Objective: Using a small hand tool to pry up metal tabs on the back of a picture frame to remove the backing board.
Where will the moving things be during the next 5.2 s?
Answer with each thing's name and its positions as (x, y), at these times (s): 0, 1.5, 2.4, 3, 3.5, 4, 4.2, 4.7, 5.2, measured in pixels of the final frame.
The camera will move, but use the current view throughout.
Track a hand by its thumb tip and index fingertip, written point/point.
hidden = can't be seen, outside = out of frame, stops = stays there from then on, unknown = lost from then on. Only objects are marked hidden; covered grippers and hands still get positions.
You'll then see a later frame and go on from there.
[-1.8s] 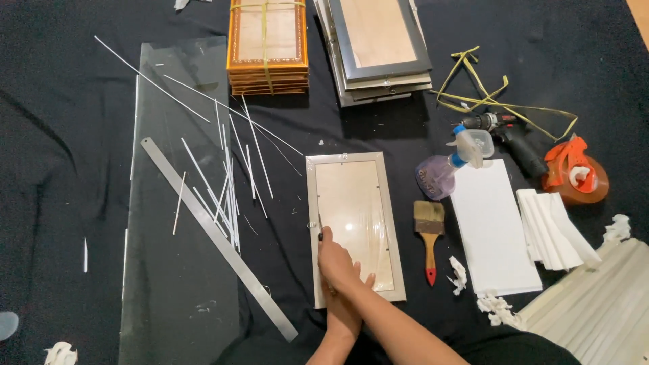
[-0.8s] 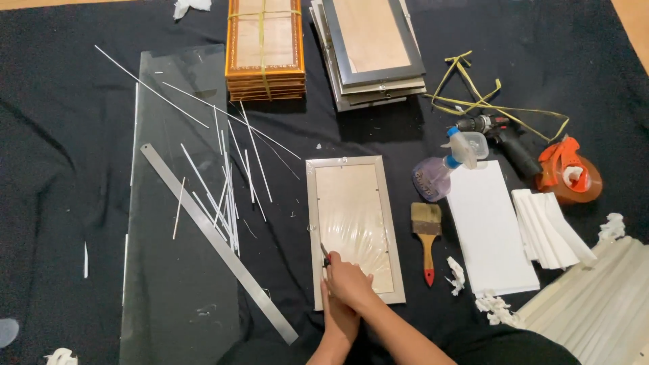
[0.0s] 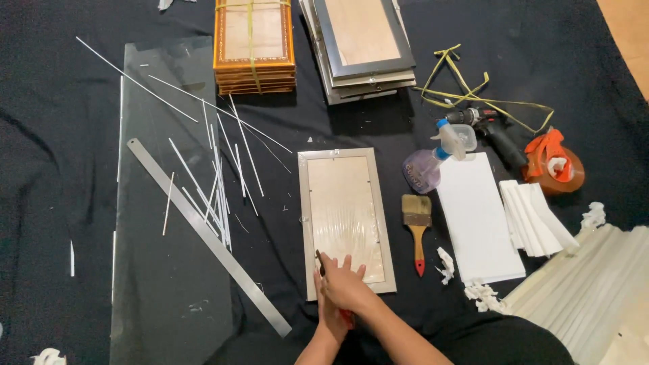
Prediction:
red utility knife: (331, 285) (319, 278) (326, 292) (328, 299) (406, 251) (402, 244) stops
clear plastic film: (345, 220) (345, 220) (345, 220) (345, 220) (345, 218) (347, 199) (349, 197) (328, 133) (338, 124)
left hand: (373, 309)/(369, 274) (314, 251)/(316, 225) (317, 259)/(319, 225) (321, 261)/(320, 222) (320, 237)/(318, 225) (335, 209)/(325, 192) (350, 234)/(350, 197) (309, 131)/(312, 131) (317, 148)/(320, 140)
right hand: (328, 278)/(321, 252) (321, 304)/(319, 269) (326, 316)/(328, 285) (330, 325)/(328, 291) (402, 262)/(402, 249) (387, 245)/(400, 240) (384, 246)/(394, 243) (388, 241)/(396, 251) (389, 240)/(396, 250)

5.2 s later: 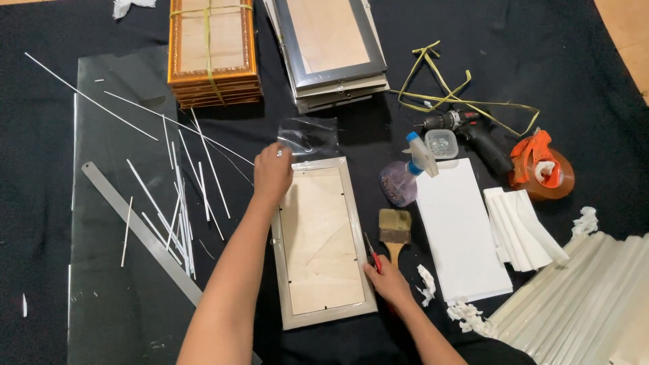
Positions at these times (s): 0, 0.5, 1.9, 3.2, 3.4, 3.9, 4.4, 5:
red utility knife: (377, 264) (384, 279) (359, 308) (329, 297) (328, 297) (358, 286) (341, 289) (328, 282)
silver picture frame with wooden backing: (322, 240) (322, 240) (322, 240) (322, 240) (322, 240) (318, 237) (312, 230) (311, 229)
left hand: (285, 166)/(288, 158) (297, 181)/(279, 159) (324, 323)/(307, 300) (315, 303)/(344, 318) (311, 306)/(345, 312) (320, 330)/(310, 294) (306, 314)/(301, 281) (311, 312)/(302, 281)
right hand: (365, 264)/(373, 273) (369, 258)/(375, 268) (352, 278)/(350, 302) (330, 318)/(330, 310) (331, 313)/(332, 303) (358, 284)/(352, 278) (333, 291)/(337, 285) (327, 285)/(330, 280)

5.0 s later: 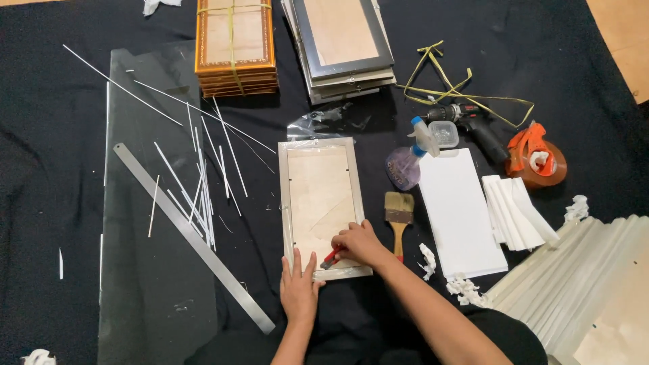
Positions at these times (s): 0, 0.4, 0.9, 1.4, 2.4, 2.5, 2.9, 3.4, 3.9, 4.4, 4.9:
red utility knife: (338, 253) (339, 263) (327, 275) (362, 269) (341, 252) (341, 252) (350, 252) (375, 248) (379, 240) (343, 190) (339, 190)
left hand: (321, 283)/(313, 253) (321, 283)/(313, 253) (318, 283)/(313, 253) (324, 281)/(320, 258) (320, 279)/(324, 269) (320, 277)/(323, 270) (315, 281)/(322, 268) (315, 280)/(323, 269) (316, 280)/(323, 269) (322, 276)/(324, 270) (322, 277)/(325, 254)
right hand: (336, 257)/(339, 252) (349, 265)/(339, 261) (339, 283)/(333, 275) (362, 257)/(364, 252) (334, 249)/(354, 234) (336, 247)/(353, 235) (347, 246)/(353, 237) (373, 240)/(369, 245) (374, 230)/(371, 230) (339, 193)/(349, 177) (335, 186)/(346, 174)

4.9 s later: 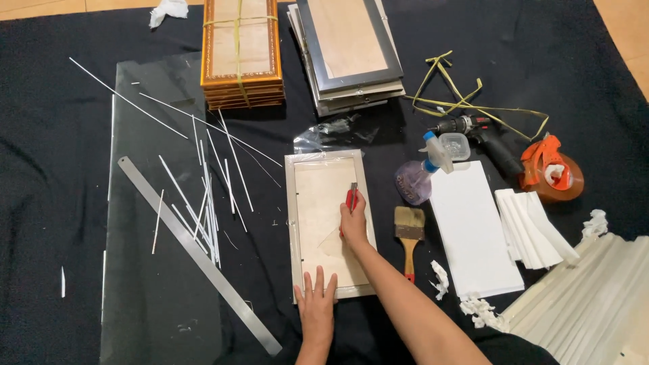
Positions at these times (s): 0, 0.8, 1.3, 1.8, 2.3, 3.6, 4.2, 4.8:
red utility knife: (349, 208) (375, 199) (373, 208) (336, 181) (334, 185) (335, 164) (336, 154) (335, 151)
left hand: (332, 298)/(335, 274) (333, 297)/(334, 275) (329, 299)/(334, 276) (357, 313)/(342, 272) stops
right hand: (345, 204)/(356, 190) (372, 191)/(368, 195) (367, 198)/(361, 204) (336, 183)/(335, 170) (332, 186)/(327, 174) (345, 164)/(341, 163) (335, 151)/(339, 154) (335, 153)/(343, 156)

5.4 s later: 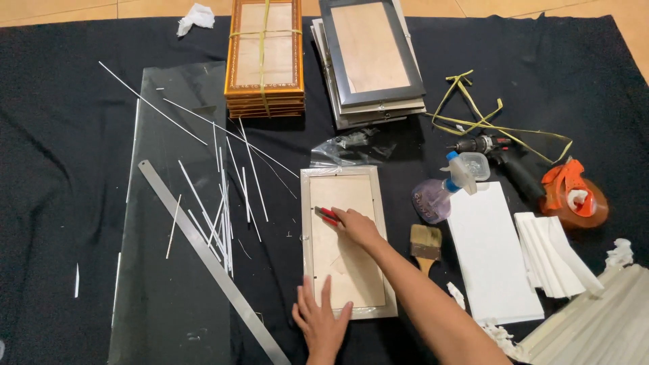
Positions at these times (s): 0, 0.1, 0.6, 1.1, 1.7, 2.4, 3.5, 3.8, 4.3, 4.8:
red utility knife: (335, 217) (334, 216) (331, 212) (329, 212) (318, 208) (303, 206) (337, 283) (335, 283) (326, 289) (305, 282)
left hand: (351, 304)/(327, 279) (352, 303)/(314, 275) (355, 322)/(318, 275) (350, 311)/(319, 275) (350, 313)/(320, 274) (350, 312)/(320, 279) (322, 299)/(304, 273) (323, 299)/(303, 272) (319, 298)/(304, 273) (317, 298)/(303, 273)
right hand: (339, 222)/(331, 210) (339, 220)/(331, 208) (335, 213)/(324, 204) (327, 218)/(328, 209) (313, 204)/(317, 216) (270, 215)/(288, 223) (343, 290)/(339, 276) (340, 288)/(339, 274) (325, 297)/(321, 280) (276, 304)/(286, 294)

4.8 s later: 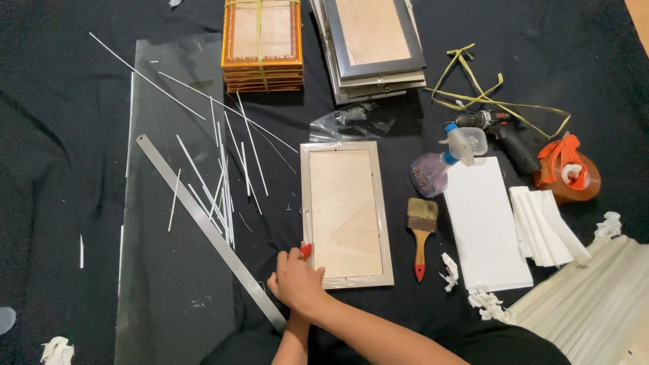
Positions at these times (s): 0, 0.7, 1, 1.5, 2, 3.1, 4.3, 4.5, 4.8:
red utility knife: (304, 253) (408, 250) (404, 245) (404, 238) (399, 242) (386, 265) (392, 256) (394, 259) (397, 277)
left hand: (316, 269)/(302, 245) (314, 249)/(302, 253) (313, 248)/(304, 250) (313, 249)/(302, 251) (375, 277)/(366, 243) (371, 287)/(362, 243) (366, 276)/(351, 240) (354, 277)/(319, 232) (357, 285)/(327, 233)
right hand: (276, 274)/(286, 265) (414, 259)/(406, 249) (402, 261)/(399, 249) (408, 235)/(402, 250) (397, 247)/(396, 248) (386, 281)/(389, 249) (397, 268)/(395, 248) (397, 268)/(395, 248) (398, 266)/(385, 256)

